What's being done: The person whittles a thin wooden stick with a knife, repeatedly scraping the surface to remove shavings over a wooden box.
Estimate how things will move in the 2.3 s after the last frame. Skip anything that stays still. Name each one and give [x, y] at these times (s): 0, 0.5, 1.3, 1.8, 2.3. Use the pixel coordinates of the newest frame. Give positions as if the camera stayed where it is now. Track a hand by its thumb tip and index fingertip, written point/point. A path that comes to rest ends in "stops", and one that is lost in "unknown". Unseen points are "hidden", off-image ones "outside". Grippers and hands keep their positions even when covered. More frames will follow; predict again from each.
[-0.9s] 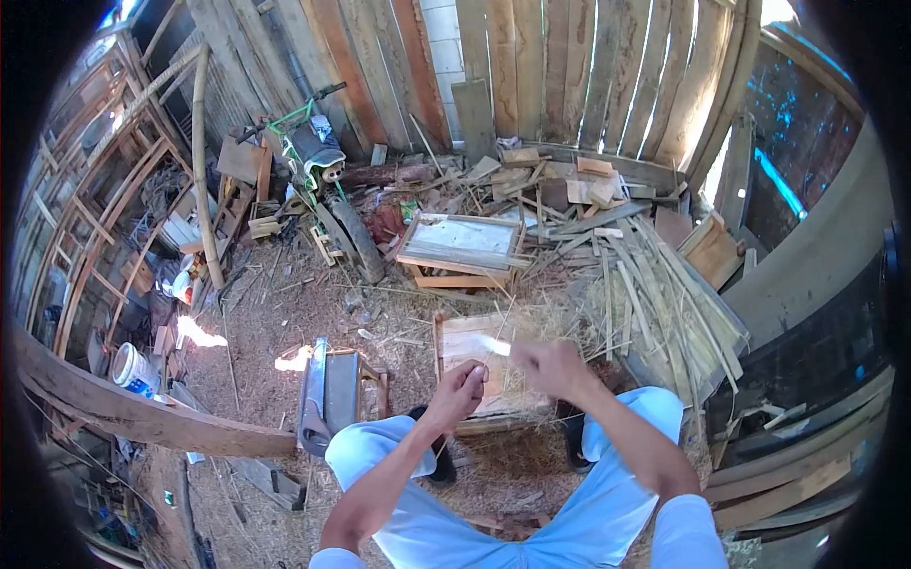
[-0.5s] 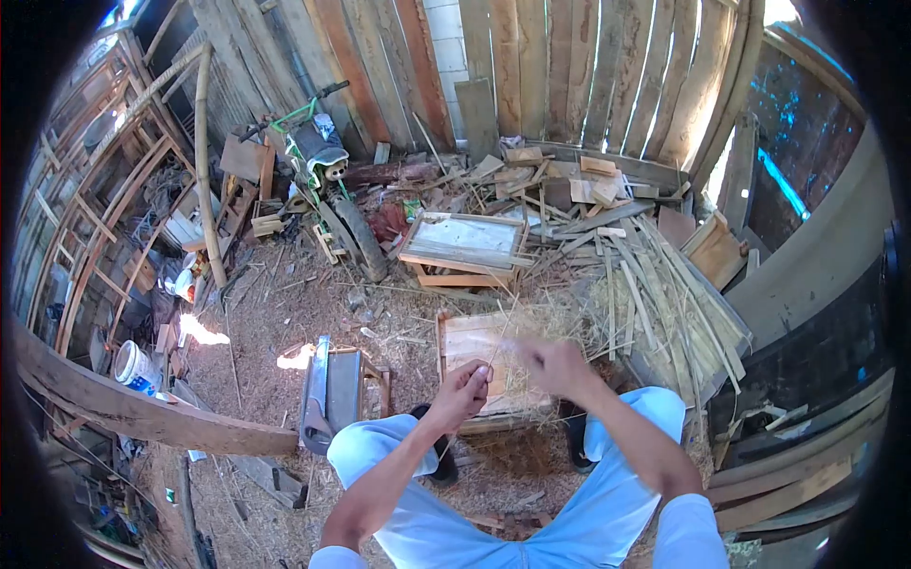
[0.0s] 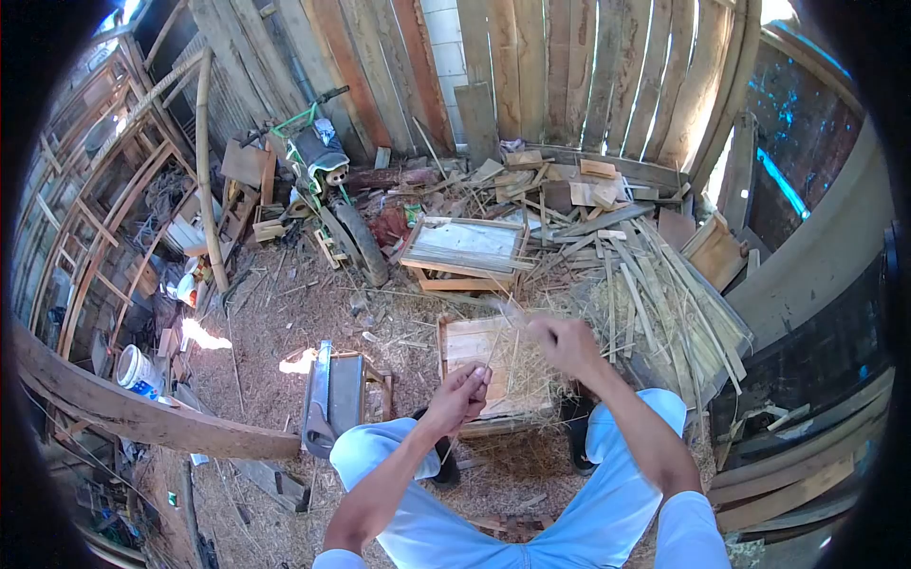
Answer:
small knife with dark handle: [521, 319] [541, 313] [532, 346] [521, 363] [543, 299]
thin wooden stick: [500, 334] [501, 338] [460, 312] [429, 315] [419, 348]
left hand: [483, 365]/[486, 380] [488, 371]/[492, 382] [472, 342]/[479, 343] [448, 328]/[452, 326] [452, 358]/[457, 353]
right hand: [536, 327]/[535, 326] [546, 312]/[543, 308] [515, 344]/[520, 341] [510, 370]/[507, 364] [564, 309]/[559, 296]

